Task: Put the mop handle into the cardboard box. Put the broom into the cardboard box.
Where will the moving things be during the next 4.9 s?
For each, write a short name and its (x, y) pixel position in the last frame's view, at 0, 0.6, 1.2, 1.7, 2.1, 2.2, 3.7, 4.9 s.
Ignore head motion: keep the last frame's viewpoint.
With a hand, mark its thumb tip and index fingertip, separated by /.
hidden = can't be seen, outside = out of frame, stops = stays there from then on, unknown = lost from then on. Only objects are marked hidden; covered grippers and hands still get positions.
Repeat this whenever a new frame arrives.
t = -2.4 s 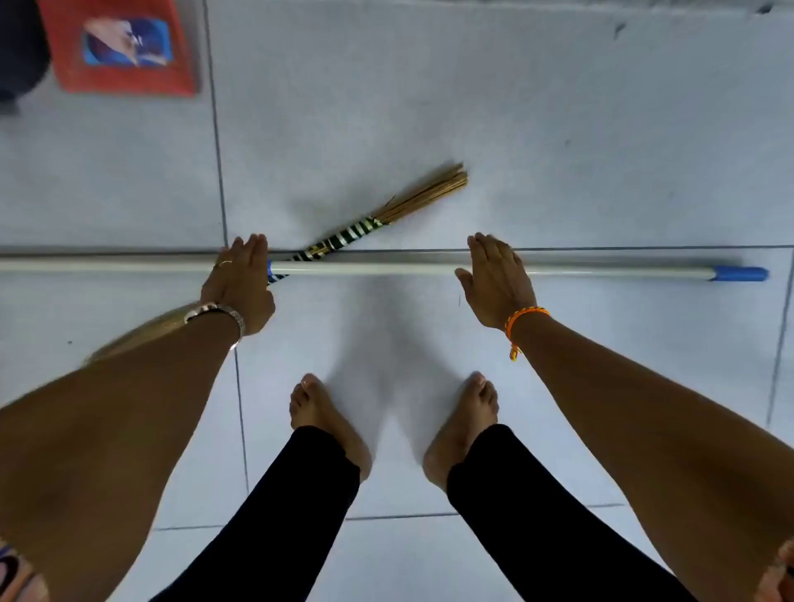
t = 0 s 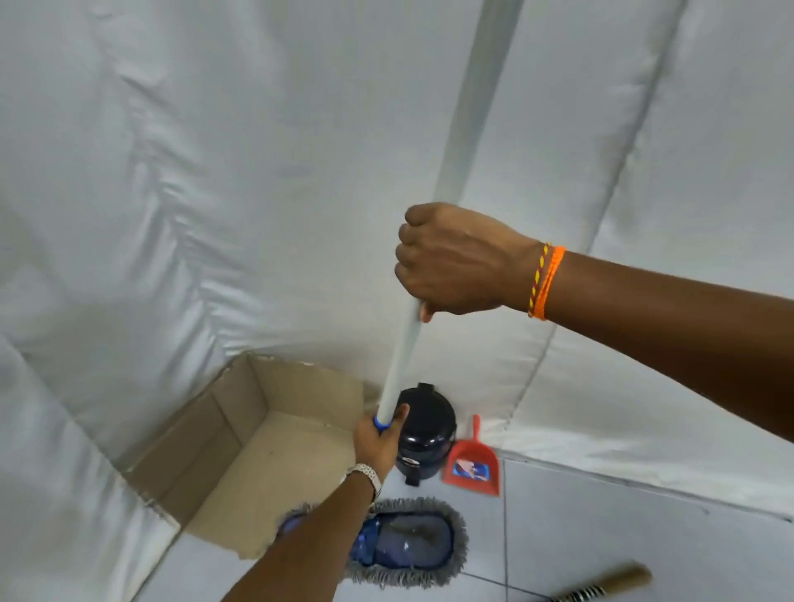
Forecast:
blue flat mop with white handle: (381, 423) (293, 356) (294, 339) (295, 331) (297, 325) (299, 337) stops
left hand: (404, 406)/(397, 423) (309, 363)/(311, 360) unknown
right hand: (427, 301)/(447, 273) (316, 266)/(321, 268) unknown

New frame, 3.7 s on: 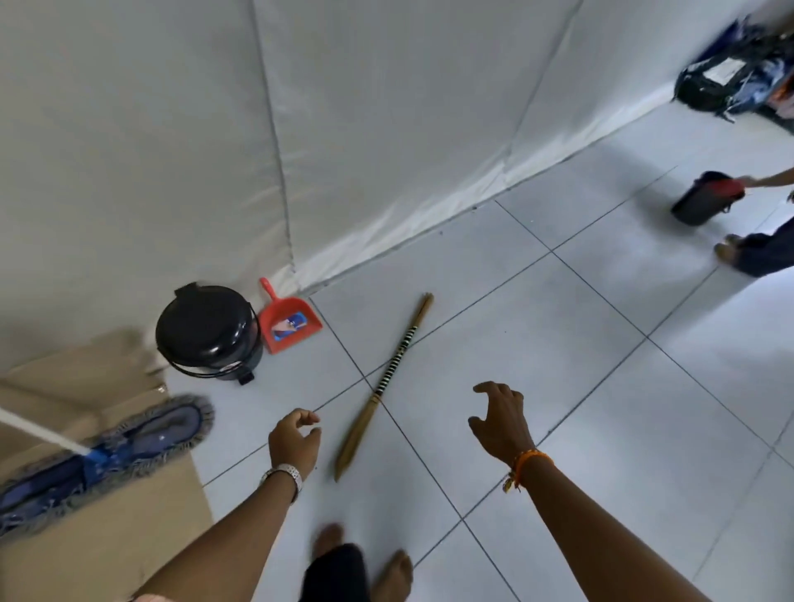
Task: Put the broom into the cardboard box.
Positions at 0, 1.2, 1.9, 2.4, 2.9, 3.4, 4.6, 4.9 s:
straw broom with striped handle: (386, 380) (386, 380) (391, 374) (389, 360) hidden hidden outside outside
left hand: (319, 432)/(322, 424) (389, 352)/(380, 350) (390, 381)/(383, 375) (383, 377)/(380, 370) unknown
right hand: (472, 417)/(477, 387) (442, 308)/(443, 304) (409, 326)/(418, 327) (399, 310)/(400, 309) unknown

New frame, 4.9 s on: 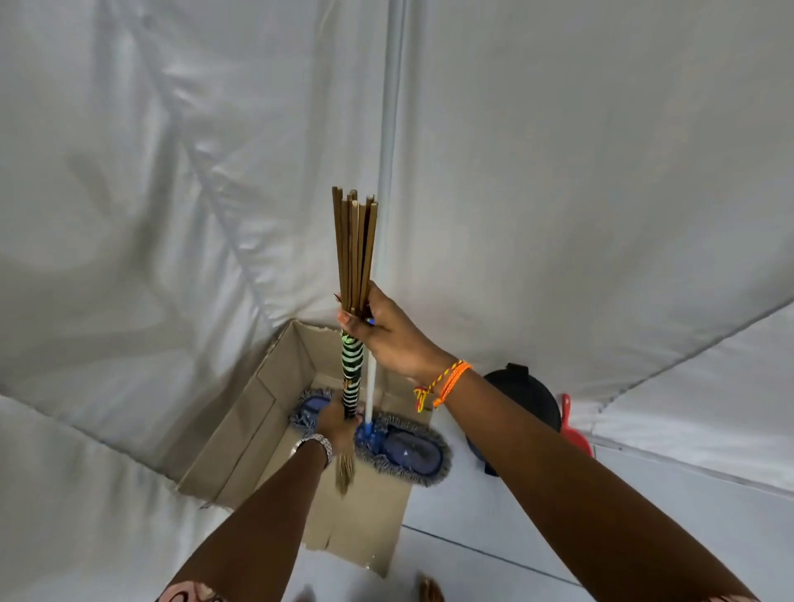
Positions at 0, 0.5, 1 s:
straw broom with striped handle: (351, 387) (303, 368) (303, 355)
left hand: (356, 423)/(353, 410) (310, 390)/(309, 386) (307, 372)/(307, 373)
right hand: (343, 315)/(344, 295) (294, 327)/(295, 317) (292, 316)/(289, 305)

